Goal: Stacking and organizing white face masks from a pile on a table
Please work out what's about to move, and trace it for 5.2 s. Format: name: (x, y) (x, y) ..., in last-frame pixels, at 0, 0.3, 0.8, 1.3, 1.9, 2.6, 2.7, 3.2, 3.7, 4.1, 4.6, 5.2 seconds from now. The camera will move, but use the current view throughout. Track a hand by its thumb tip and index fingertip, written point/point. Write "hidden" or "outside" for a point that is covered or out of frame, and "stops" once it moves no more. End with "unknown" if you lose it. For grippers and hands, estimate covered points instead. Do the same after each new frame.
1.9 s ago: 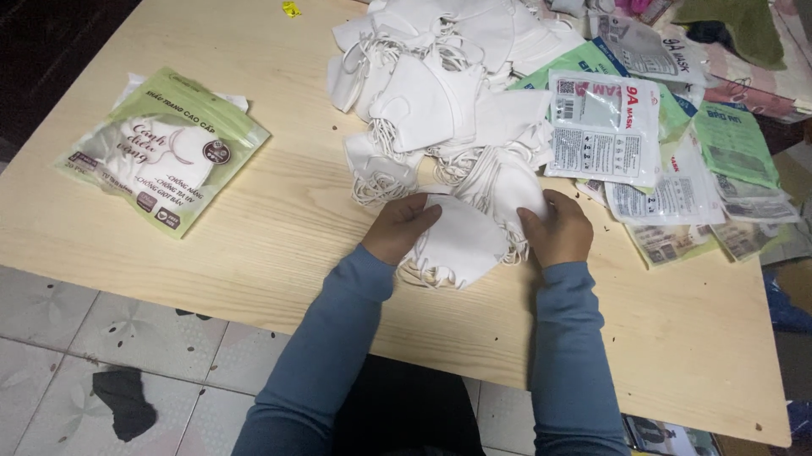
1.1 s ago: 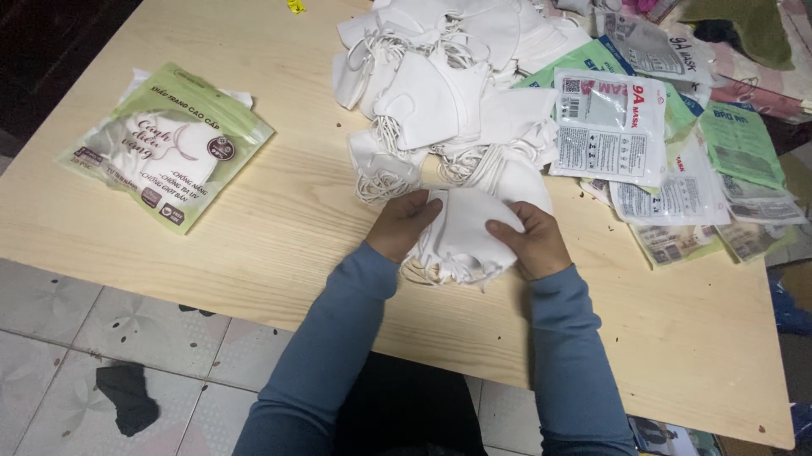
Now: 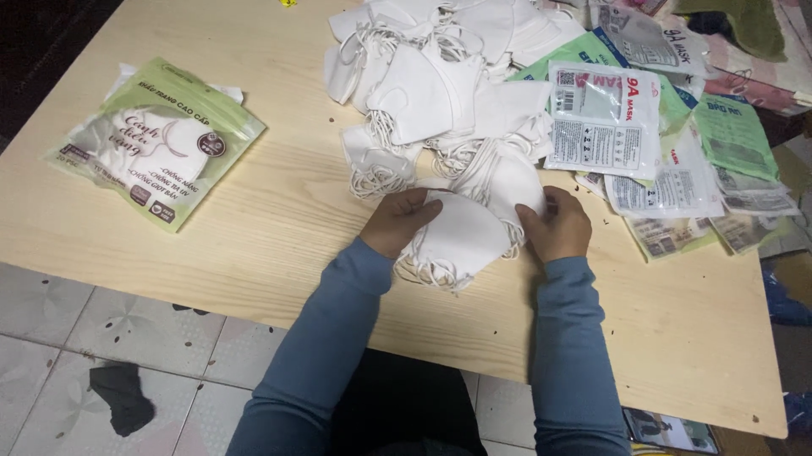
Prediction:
white folded face mask: (515, 193) (516, 193) (521, 189) (469, 230) (459, 233) hidden hidden hidden hidden hidden hidden hidden
white folded face mask: hidden hidden hidden (516, 181) (516, 181) (511, 185) (512, 187) (541, 176) (465, 235) (465, 236) hidden hidden
right hand: (517, 204)/(548, 191) (520, 204)/(551, 190) (542, 195)/(557, 196) (490, 225)/(502, 208) (473, 232)/(486, 212) (513, 207)/(539, 190) (516, 206)/(540, 192) (564, 188)/(575, 186) (480, 226)/(486, 220) (499, 208)/(501, 203) (511, 207)/(539, 187) (526, 199)/(549, 191)

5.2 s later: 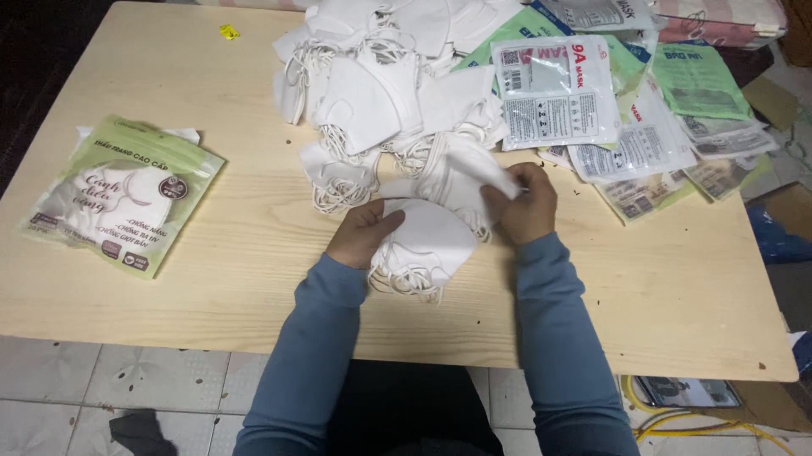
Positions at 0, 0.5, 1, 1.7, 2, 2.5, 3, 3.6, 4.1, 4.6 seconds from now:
stack of white face masks: (425, 246) (423, 244) (418, 242) (415, 235) (416, 237) (418, 239) (413, 237) (414, 226) (391, 209) (368, 198)
white folded face mask: (480, 172) (493, 180) (444, 225) (417, 228) (417, 230) hidden hidden hidden hidden hidden
white folded face mask: hidden hidden (459, 168) (459, 168) (459, 168) (466, 175) (465, 203) (419, 219) hidden hidden
left hand: (403, 212)/(410, 206) (402, 210)/(408, 205) (395, 203)/(398, 198) (393, 198)/(398, 197) (393, 199)/(398, 197) (398, 201)/(405, 198) (394, 198)/(400, 195) (380, 202)/(387, 195) (350, 188)/(356, 176) (328, 182)/(334, 162)
right hand: (487, 189)/(507, 177) (504, 177)/(519, 163) (469, 202)/(480, 187) (442, 206)/(447, 197) (451, 204)/(449, 196) (446, 213)/(451, 199) (500, 180)/(500, 174) (490, 178)/(489, 180) (471, 191)/(494, 164) (411, 229)/(414, 216)

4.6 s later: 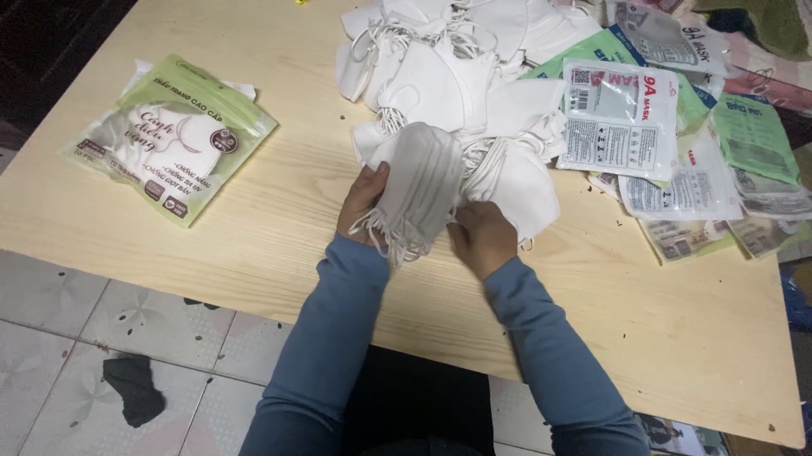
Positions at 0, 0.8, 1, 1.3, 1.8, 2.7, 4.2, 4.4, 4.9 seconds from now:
stack of white face masks: (417, 187) (463, 237) (460, 243) (462, 243) (461, 243) (458, 246) (459, 252) (457, 250) (445, 245)
white folded face mask: (525, 191) (538, 196) (535, 196) (535, 196) (537, 199) (467, 241) hidden hidden hidden
white folded face mask: hidden hidden hidden hidden hidden (531, 189) (473, 243) (467, 244) hidden
left hand: (386, 163)/(394, 144) (440, 201)/(447, 187) (445, 209)/(449, 197) (445, 208)/(448, 198) (438, 207)/(442, 196) (455, 214)/(455, 196) (457, 209)/(457, 207) (442, 207)/(443, 204) (430, 202)/(432, 197)
right hand: (451, 226)/(455, 214) (560, 191)/(566, 187) (525, 205)/(564, 172) (522, 205)/(566, 167) (558, 190)/(568, 187) (490, 210)/(489, 213) (492, 218)/(497, 213) (524, 203)/(534, 196) (532, 208)/(553, 199)

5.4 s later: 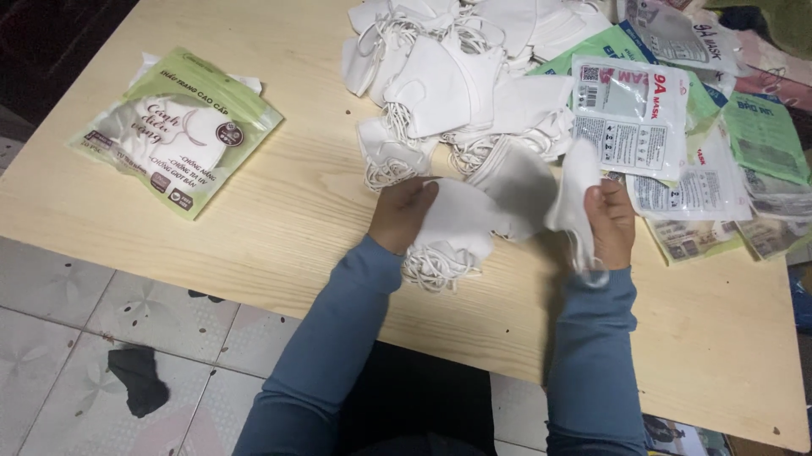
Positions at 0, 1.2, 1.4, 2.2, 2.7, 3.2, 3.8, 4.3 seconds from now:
stack of white face masks: (450, 231) (468, 239) (460, 245) (461, 242) (468, 239) (459, 248) (463, 243) (467, 242)
white folded face mask: (577, 203) (477, 233) hidden hidden hidden hidden hidden hidden
white folded face mask: (521, 190) (521, 190) (520, 191) (477, 232) (481, 231) hidden hidden hidden
white folded face mask: hidden hidden hidden (519, 174) (519, 174) (516, 191) (474, 235) (479, 235)
left hand: (434, 183)/(438, 183) (447, 190)/(455, 189) (451, 201)/(455, 204) (442, 188)/(443, 189) (449, 195)/(457, 190) (444, 207)/(448, 202) (455, 191)/(445, 188) (452, 198)/(456, 195)
right hand: (585, 191)/(589, 190) (521, 206)/(549, 182) (526, 206)/(552, 186) (499, 213)/(509, 207) (523, 197)/(535, 192) (540, 197)/(552, 197) (498, 215)/(502, 214) (526, 195)/(541, 190)

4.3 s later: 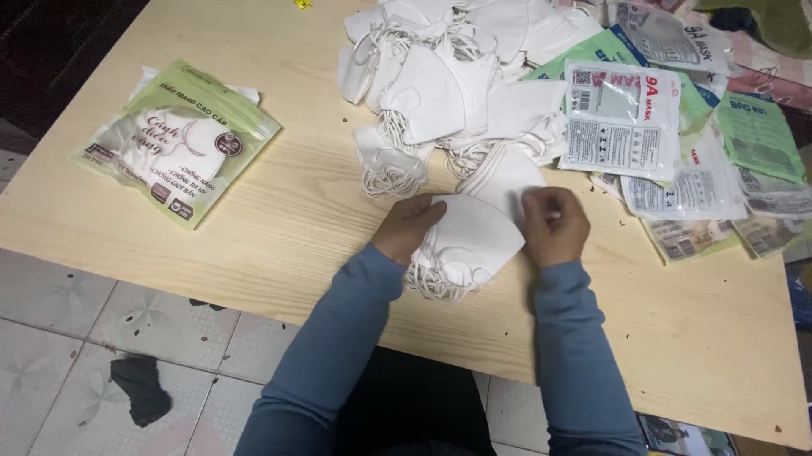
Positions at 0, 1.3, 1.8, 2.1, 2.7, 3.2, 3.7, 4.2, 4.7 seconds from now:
white folded face mask: (511, 179) (481, 237) (480, 240) hidden hidden hidden hidden hidden hidden
white folded face mask: hidden (510, 178) (510, 178) (510, 182) (520, 217) (479, 235) (482, 241) hidden hidden
right hand: (523, 196)/(537, 191) (502, 217)/(508, 216) (520, 205)/(547, 183) (523, 206)/(548, 188) (549, 200)/(554, 197) (506, 214)/(511, 211) (530, 197)/(545, 190) (529, 201)/(544, 192) (542, 192)/(553, 194)

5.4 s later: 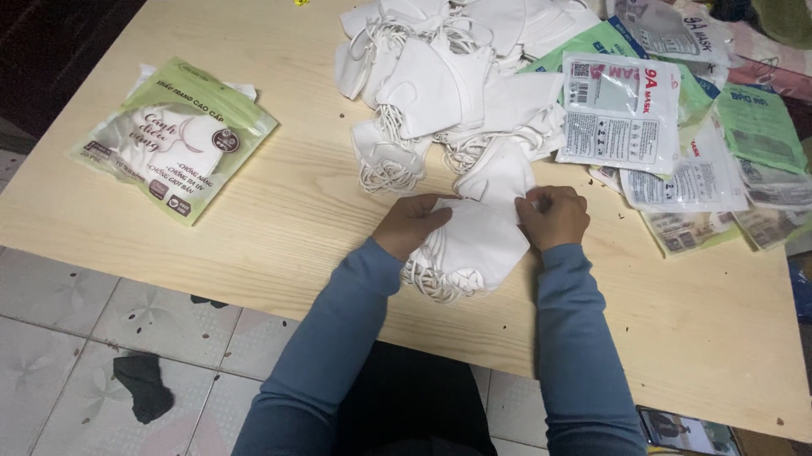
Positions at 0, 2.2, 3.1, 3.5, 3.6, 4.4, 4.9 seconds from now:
white folded face mask: hidden (492, 177) (527, 179) (542, 199) (542, 199) (492, 233) (491, 242)
small bunch of white masks: hidden (490, 182) (525, 184) (538, 204) (539, 206) (546, 194) (536, 202)
right hand: (519, 202)/(532, 201) (635, 324)/(634, 319) (558, 185)/(569, 178) (568, 193)/(579, 188) (572, 195)/(582, 190) (509, 215)/(512, 208) (539, 206)/(566, 187)

